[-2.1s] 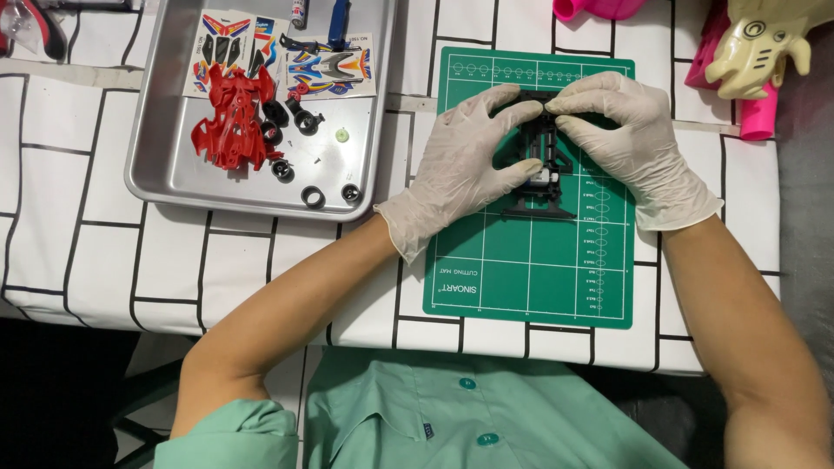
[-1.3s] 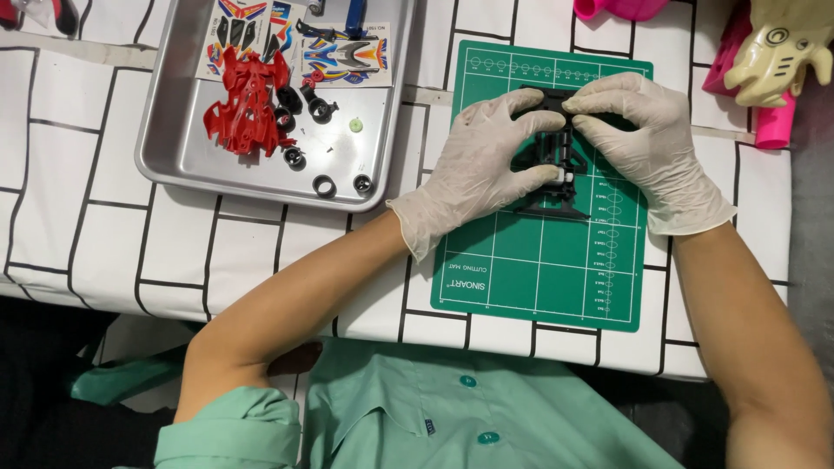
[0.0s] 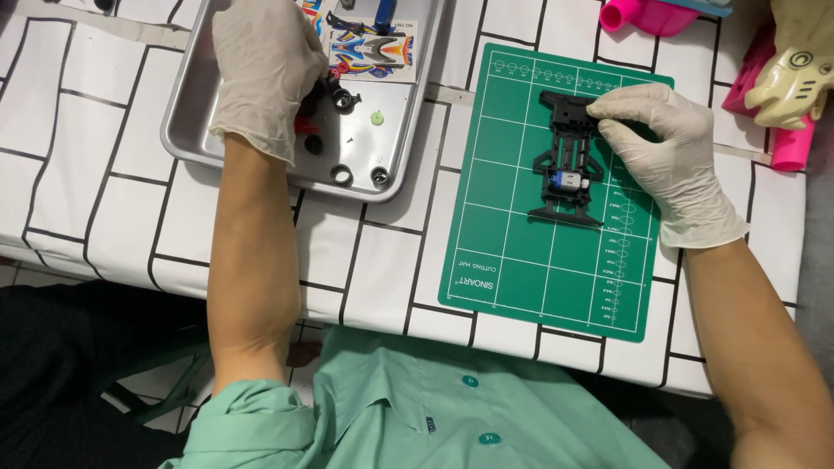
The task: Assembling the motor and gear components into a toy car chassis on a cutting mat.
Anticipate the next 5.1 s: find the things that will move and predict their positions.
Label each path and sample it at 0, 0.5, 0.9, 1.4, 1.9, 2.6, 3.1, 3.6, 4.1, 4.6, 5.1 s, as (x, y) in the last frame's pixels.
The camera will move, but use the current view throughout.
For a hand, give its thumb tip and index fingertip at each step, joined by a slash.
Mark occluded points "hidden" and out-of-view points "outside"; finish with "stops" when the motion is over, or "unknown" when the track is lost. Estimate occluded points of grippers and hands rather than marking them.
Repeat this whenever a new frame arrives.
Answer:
black rubber tire: (343, 100) (343, 100) (343, 100) (343, 100) (343, 100) (346, 98) (520, 81) (572, 129) (474, 63) (402, 73) (402, 73)
black wheel hub: (332, 85) (332, 85) (332, 85) (332, 85) (332, 85) (332, 85) (332, 85) (332, 85) (332, 85) (362, 65) (402, 39)
thin metal axle: hidden hidden hidden (569, 117) (593, 122) (615, 103) (635, 89) (590, 137) (594, 134) (600, 129) (606, 126)
left hand: (300, 47)/(300, 50) (292, 51)/(289, 41) outside (561, 123)/(568, 103) (518, 82)/(520, 74) (329, 108)/(353, 96) (524, 112)/(528, 66) (567, 150)/(582, 103) (463, 73)/(484, 46) (343, 72)/(345, 43) (414, 58)/(422, 20)
right hand: (600, 118)/(595, 110) (599, 120)/(596, 111) (613, 106)/(608, 100) (572, 159)/(585, 124) (600, 126)/(602, 118) (639, 102)/(630, 95) (644, 99)/(641, 91) (612, 137)/(606, 138) (608, 144)/(605, 138) (615, 139)/(611, 134) (620, 137)/(618, 129)

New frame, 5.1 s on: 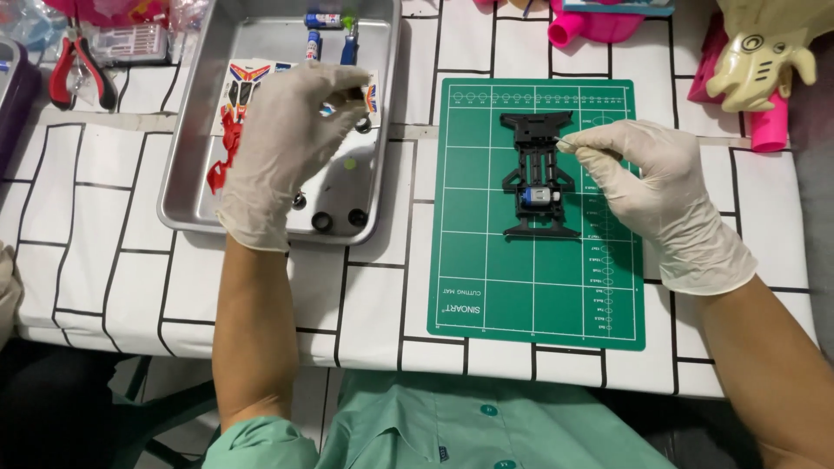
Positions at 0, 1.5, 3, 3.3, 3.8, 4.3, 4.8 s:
black wheel hub: (352, 94) (515, 164) (517, 170) (520, 173) (519, 172) (519, 172) (522, 179)
thin metal axle: (558, 141) (528, 170) (529, 175) (535, 175) (531, 178) hidden hidden
left hand: (368, 107)/(369, 73) (525, 171)/(529, 140) (522, 177)/(530, 145) (524, 178)/(535, 150) (525, 180)/(529, 152) (519, 183)/(523, 155) (531, 183)/(533, 156)
right hand: (574, 149)/(570, 142) (550, 173)/(536, 163) (550, 175)/(533, 175) (550, 177)/(528, 183) (547, 179)/(531, 177) (562, 172)/(536, 170) (542, 185)/(526, 186)

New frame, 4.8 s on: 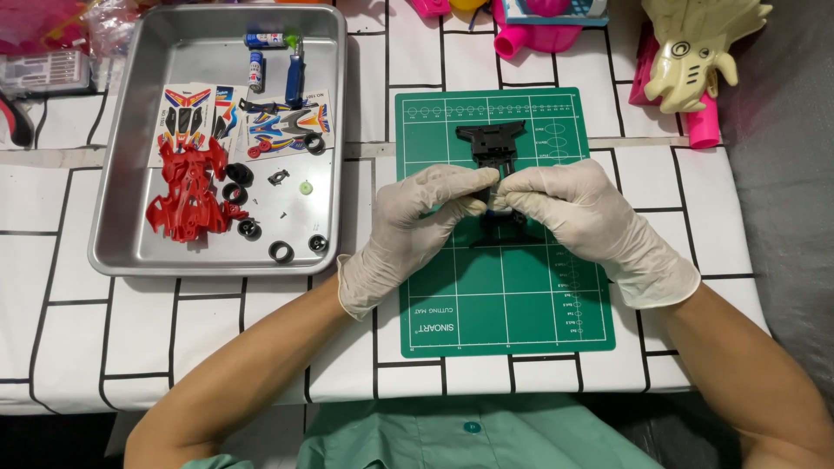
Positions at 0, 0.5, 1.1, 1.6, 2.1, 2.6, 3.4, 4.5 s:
left hand: (494, 197)/(493, 170) (489, 201)/(487, 172) (489, 206)/(485, 171) (481, 202)/(497, 200) (491, 204)/(494, 174) (481, 203)/(486, 185) (490, 198)/(485, 167) (473, 196)/(489, 169)

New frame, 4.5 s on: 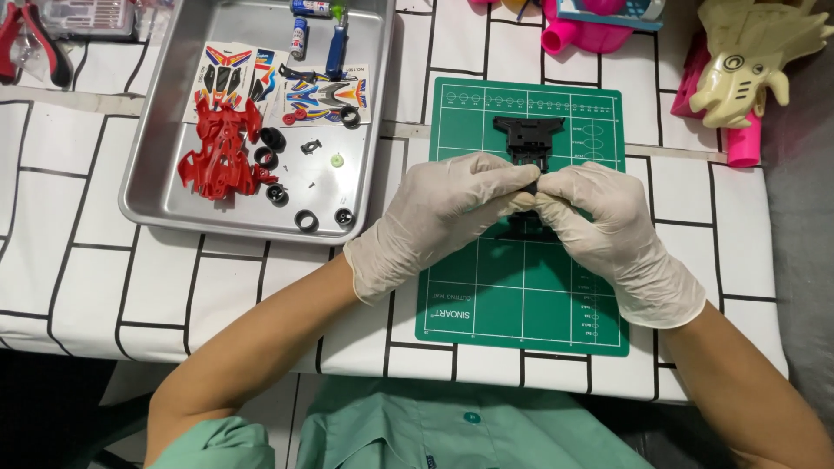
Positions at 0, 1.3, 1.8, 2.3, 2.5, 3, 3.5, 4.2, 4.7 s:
black rubber tire: (349, 116) (418, 81) (524, 168) (537, 178) (537, 185) (535, 187) stops
black wheel hub: (532, 188) (562, 156) (541, 183) (543, 184) (544, 187) (540, 189) hidden hidden hidden
left hand: (511, 185)/(534, 159) (414, 93)/(433, 59) (514, 178)/(537, 152) (530, 191)/(543, 147) (529, 198)/(538, 163) (538, 206)/(537, 160) (537, 203)/(534, 159) (538, 205)/(535, 166) (536, 205)/(537, 168)
right hand: (533, 195)/(530, 193) (561, 168)/(566, 162) (547, 190)/(552, 180) (548, 190)/(546, 182) (543, 196)/(544, 186) (548, 185)/(541, 190) (540, 186)/(535, 191) (543, 184)/(536, 192) (546, 184)/(541, 197)

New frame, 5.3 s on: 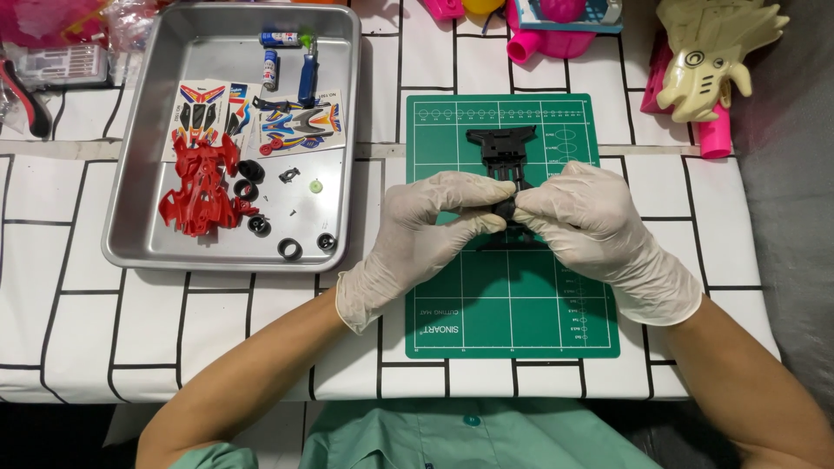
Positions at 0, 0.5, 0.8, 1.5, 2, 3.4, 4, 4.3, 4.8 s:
left hand: (513, 224)/(507, 189) (516, 212)/(513, 169) (509, 218)/(505, 176) (510, 226)/(502, 185) (507, 209)/(506, 171) (503, 219)/(499, 187) (507, 223)/(501, 191) (510, 216)/(507, 182) (508, 216)/(504, 183)
right hand: (519, 196)/(515, 213) (524, 191)/(514, 203) (526, 186)/(515, 203) (521, 191)/(505, 200) (523, 186)/(515, 196) (524, 194)/(514, 217) (525, 194)/(514, 223) (529, 185)/(518, 206) (526, 191)/(514, 197)

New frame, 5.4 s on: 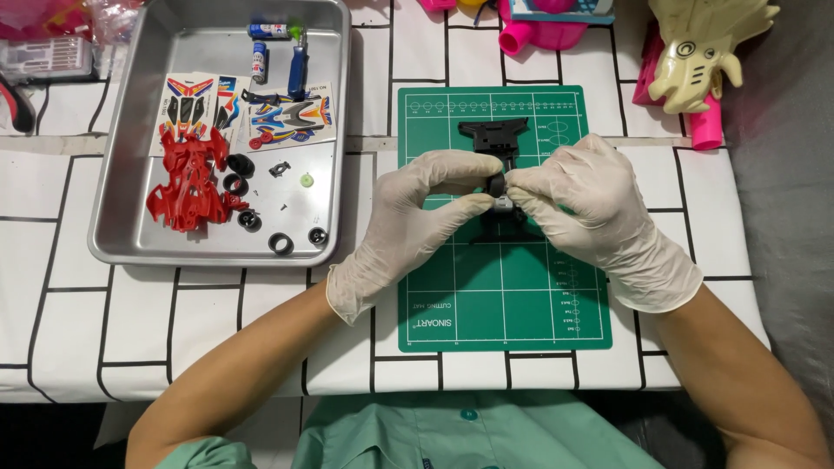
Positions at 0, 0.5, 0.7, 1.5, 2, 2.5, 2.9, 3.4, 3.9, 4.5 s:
right hand: (516, 175)/(503, 176) (518, 179)/(504, 187) (514, 178)/(501, 194) (511, 185)/(503, 187) (513, 185)/(507, 187) (517, 183)/(504, 189) (515, 183)/(501, 180) (514, 179)/(508, 178) (520, 179)/(515, 181) (507, 194)/(507, 175)

